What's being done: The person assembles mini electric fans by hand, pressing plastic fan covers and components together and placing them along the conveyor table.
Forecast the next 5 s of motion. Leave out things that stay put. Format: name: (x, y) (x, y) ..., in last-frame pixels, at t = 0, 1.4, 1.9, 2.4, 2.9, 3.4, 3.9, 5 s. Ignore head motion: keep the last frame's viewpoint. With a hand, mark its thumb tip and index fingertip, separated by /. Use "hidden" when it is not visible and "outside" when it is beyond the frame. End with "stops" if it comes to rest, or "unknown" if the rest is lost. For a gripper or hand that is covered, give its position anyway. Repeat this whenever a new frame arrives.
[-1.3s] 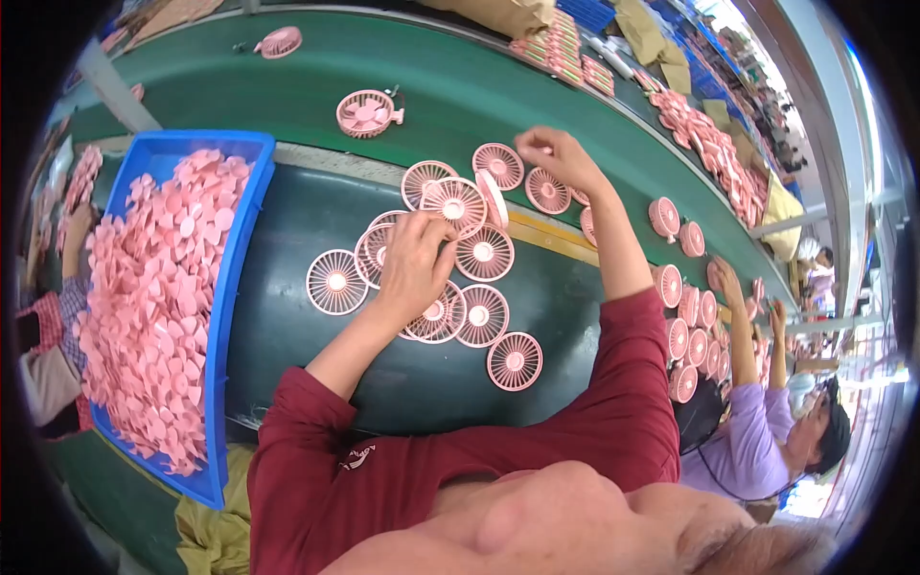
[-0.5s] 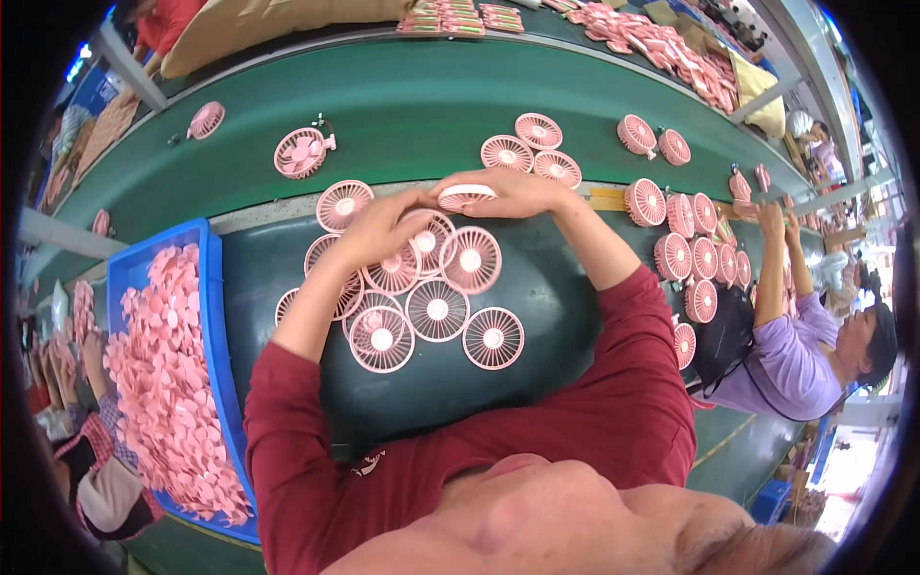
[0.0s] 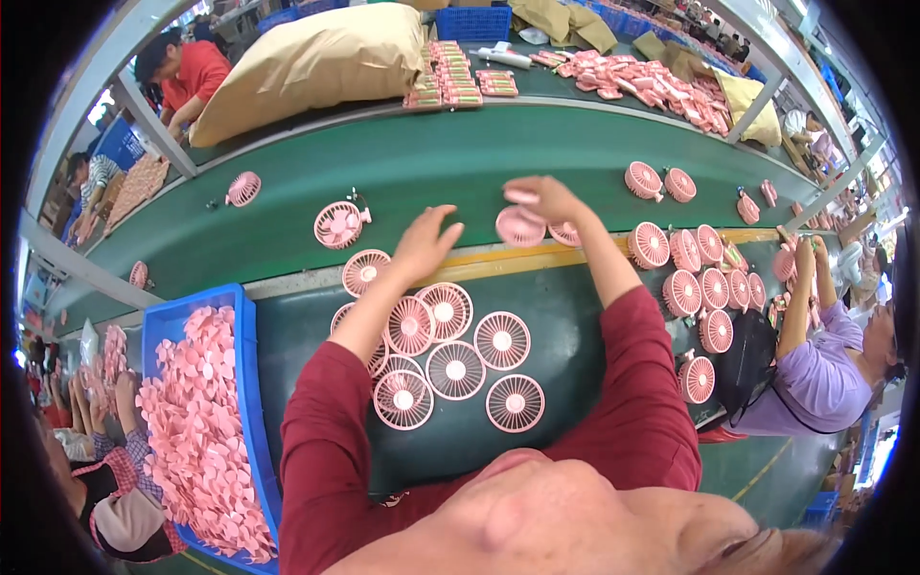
pink fan head with blades: (339, 224) (362, 263) (369, 292) (360, 302) (489, 203) (519, 209) stops
pink fan head with blades: (243, 188) (243, 188) (243, 188) (243, 188) (243, 188) (309, 164) (349, 164) (303, 365)
round pink fan cover: (523, 194) (465, 250) (377, 304) (364, 307) (486, 205) (519, 209) stops
round pink fan cover: (520, 226) (487, 290) (487, 290) (487, 290) (487, 290) (487, 290) hidden hidden
left hand: (451, 229)/(444, 213) (342, 249)/(358, 240) (338, 266)/(366, 251) (369, 301)/(346, 271) (409, 263)/(387, 232) (347, 166)/(315, 144) (359, 174)/(325, 149) (291, 337)/(321, 305)
right hand: (508, 208)/(498, 192) (442, 245)/(442, 212) (372, 318)/(354, 264) (382, 290)/(365, 258) (477, 208)/(496, 175) (463, 245)/(465, 223) (463, 239)/(465, 222) (360, 291)/(345, 256)

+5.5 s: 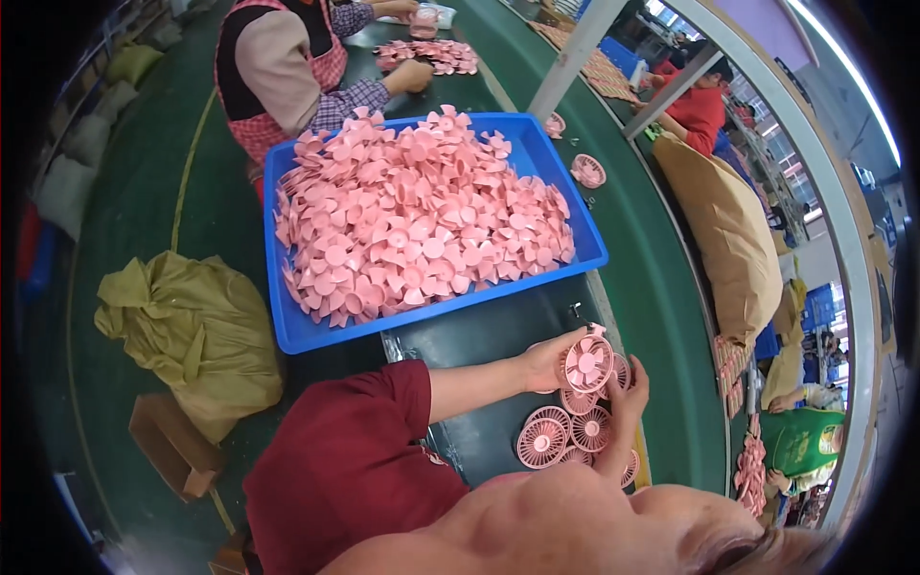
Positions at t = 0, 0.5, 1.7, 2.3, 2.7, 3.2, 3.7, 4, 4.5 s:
pink fan head with blades: (586, 362) (584, 382) (658, 383) (687, 465) stops
round pink fan cover: (618, 374) (595, 385) (659, 383) (689, 465) stops
round pink fan cover: hidden hidden (586, 391) (586, 395) (635, 370) (617, 360) (621, 357) (628, 360) (629, 362)
left hand: (580, 329)/(599, 337) (584, 342)/(604, 359) (588, 350)/(596, 340) (569, 365)/(581, 356) (567, 368)/(580, 355) (565, 373)/(576, 361) (569, 370)/(578, 358) (578, 371)/(581, 360) (580, 374)/(583, 370)
right hand: (608, 374)/(630, 357) (580, 384)/(594, 383) (642, 378)/(665, 368) (569, 404)/(583, 375) (628, 362)/(634, 356) (604, 364)/(627, 342) (605, 360)/(631, 339) (619, 359)/(639, 342) (620, 362)/(640, 345)

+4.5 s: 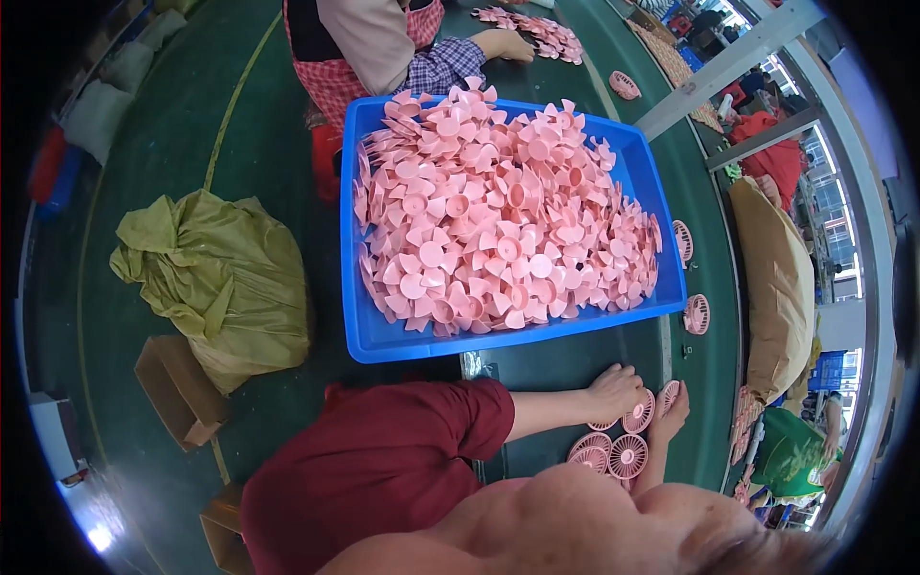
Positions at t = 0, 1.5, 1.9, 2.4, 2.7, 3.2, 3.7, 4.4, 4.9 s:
pink fan head with blades: (697, 313) (697, 313) (697, 313) (697, 374) (702, 373) (687, 420) (689, 439) (679, 473) (698, 471)
round pink fan cover: (668, 398) (678, 405) (698, 415) (701, 373) (709, 373) (703, 435) (703, 453) (696, 491) (715, 485)
left hand: (627, 403)/(629, 400) (614, 401)/(626, 390) (630, 387)/(636, 376) (625, 390)/(629, 380) (643, 383)/(648, 366) (653, 368)/(662, 342) (652, 393)/(667, 355) (634, 378)/(647, 376) (638, 401)/(650, 381)
right hand: (658, 394)/(680, 382) (646, 390)/(674, 384) (662, 389)/(688, 381) (682, 357)/(705, 351) (685, 358)/(700, 345) (652, 412)/(679, 353) (655, 398)/(679, 362) (632, 438)/(659, 372) (641, 412)/(650, 367)

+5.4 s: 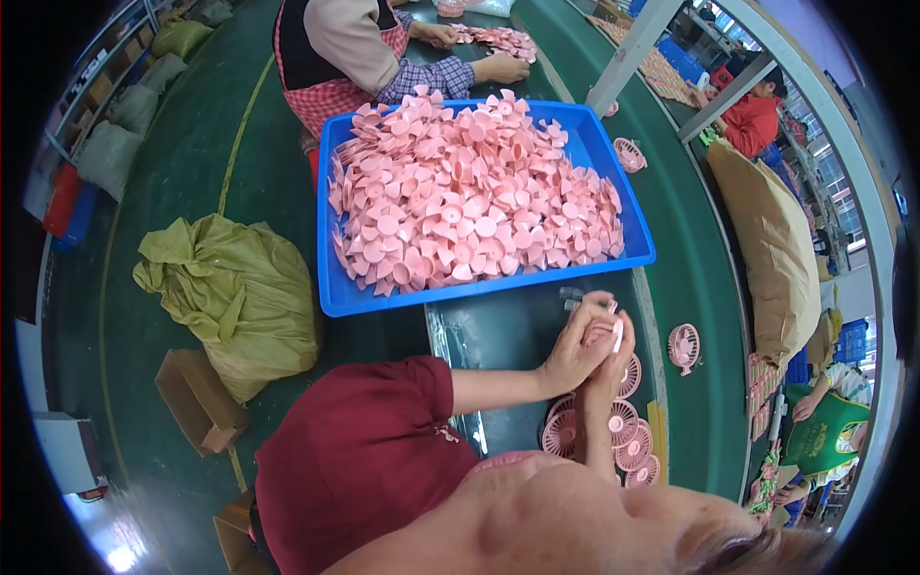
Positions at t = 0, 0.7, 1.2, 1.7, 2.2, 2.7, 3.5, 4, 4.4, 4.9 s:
pink fan head with blades: (601, 333) (692, 446) (696, 499) stops
pink fan head with blades: (684, 346) (699, 375) (691, 373) (679, 335) (680, 388) (697, 360) (689, 350) (677, 334) (694, 403) (706, 436)
round pink fan cover: (615, 335) (696, 447) (698, 499) stops
round pink fan cover: hidden (634, 442) (634, 442) (629, 461) (681, 394) (700, 366) (698, 353) (685, 338) (696, 404) (708, 436)
left hand: (610, 340)/(610, 322) (684, 373)/(688, 363) (684, 353)/(690, 342) (670, 298)/(684, 316) (682, 352)/(694, 373) (691, 361)/(699, 338) (691, 339)/(700, 318) (680, 335)/(681, 316) (645, 324)/(652, 315) (629, 310)/(633, 303)
right hand: (617, 346)/(619, 316) (690, 430)/(708, 427) (636, 457)/(665, 446) (647, 469)/(656, 462) (655, 395)/(684, 391) (691, 386)/(694, 347) (694, 373)/(709, 332) (687, 352)/(686, 328) (680, 394)/(707, 388) (612, 370)/(630, 347)

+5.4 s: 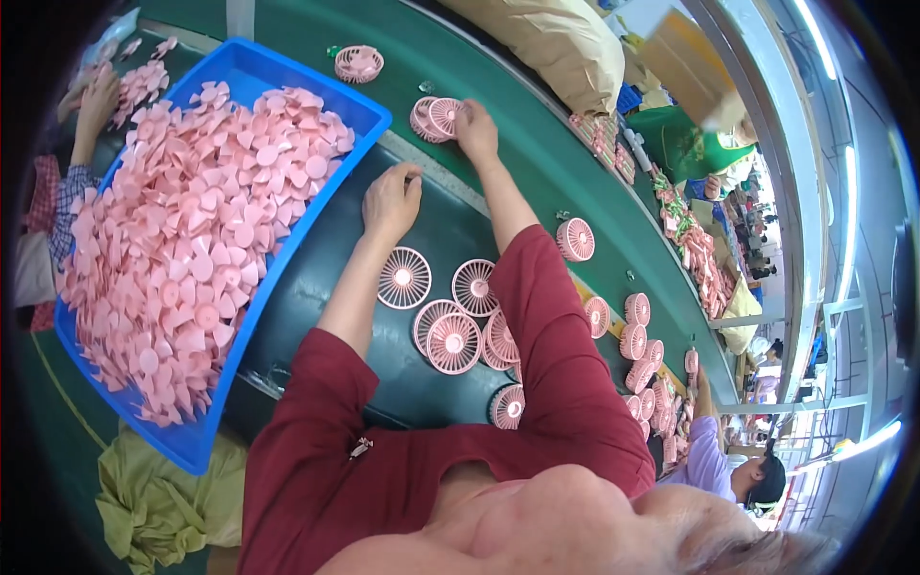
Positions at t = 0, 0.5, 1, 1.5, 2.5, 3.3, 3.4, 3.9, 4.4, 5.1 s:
pink fan head with blades: (428, 119) (438, 128) (427, 166) (465, 191) (510, 198) (590, 286) stops
pink fan head with blades: (358, 63) (358, 63) (358, 63) (358, 63) (358, 63) (358, 63) (358, 63) (358, 63) (358, 63) (482, 150)
round pink fan cover: (447, 116) (437, 126) (444, 164) (493, 205) (515, 198) (594, 286) stops
round pink fan cover: hidden hidden hidden hidden (510, 287) (510, 287) (520, 295) (500, 263) (491, 272) (488, 150)
left hand: (413, 181)/(412, 173) (412, 178)/(411, 171) (388, 145)/(415, 148) (424, 148)/(435, 140) (457, 192)/(449, 179) (456, 218)/(458, 212) (456, 218)/(458, 212) (455, 217)/(457, 211) (455, 222)/(457, 217) (452, 215)/(451, 211)
right hand: (454, 110)/(459, 101) (420, 128)/(448, 106) (414, 184)/(434, 134) (445, 193)/(459, 144) (515, 170)/(513, 161) (506, 281)/(516, 253) (512, 279)/(518, 257) (489, 251)/(502, 240) (478, 276)/(495, 235) (467, 157)/(489, 128)

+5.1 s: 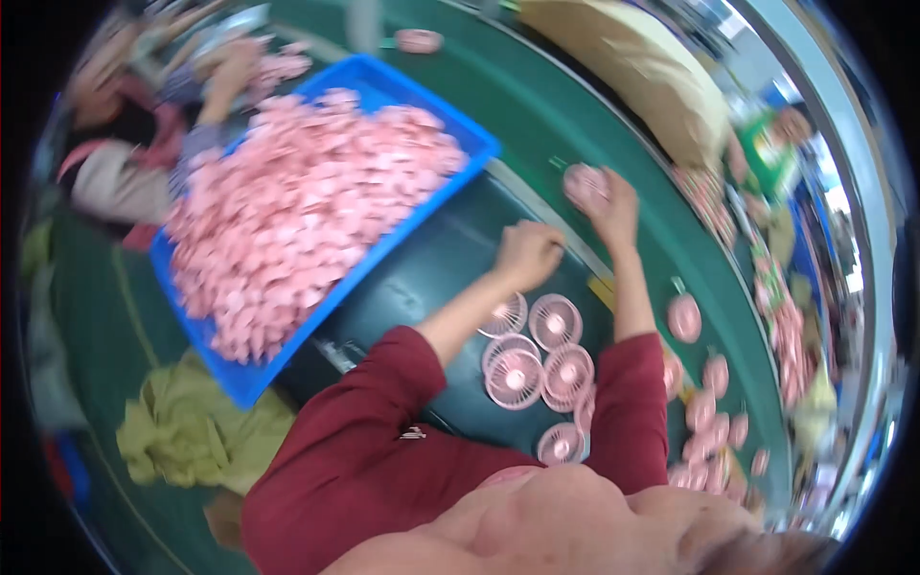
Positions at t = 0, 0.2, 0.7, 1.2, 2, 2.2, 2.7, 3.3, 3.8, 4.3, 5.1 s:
pink fan head with blades: (582, 185) (567, 193) (578, 222) (513, 277) (623, 269) (631, 339) stops
round pink fan cover: (591, 188) (576, 188) (594, 209) (538, 259) (627, 266) (634, 338) stops
round pink fan cover: (502, 313) (502, 313) (502, 313) (502, 313) (502, 313) (502, 313) (482, 304) (554, 245) (553, 242) (557, 244) hidden
left hand: (555, 249)/(555, 244) (557, 249)/(558, 242) (558, 214)/(560, 215) (553, 185)/(570, 191) (554, 219)/(549, 218) (534, 205)/(530, 203) (515, 187)/(519, 187) (519, 193)/(522, 194) (528, 214)/(525, 202) stops
right hand: (577, 195)/(601, 171) (565, 196)/(587, 168) (584, 200)/(596, 179) (548, 240)/(573, 190) (628, 243)/(647, 228) (566, 286)/(577, 255) (476, 328)/(473, 285) (537, 253)/(556, 218) stops

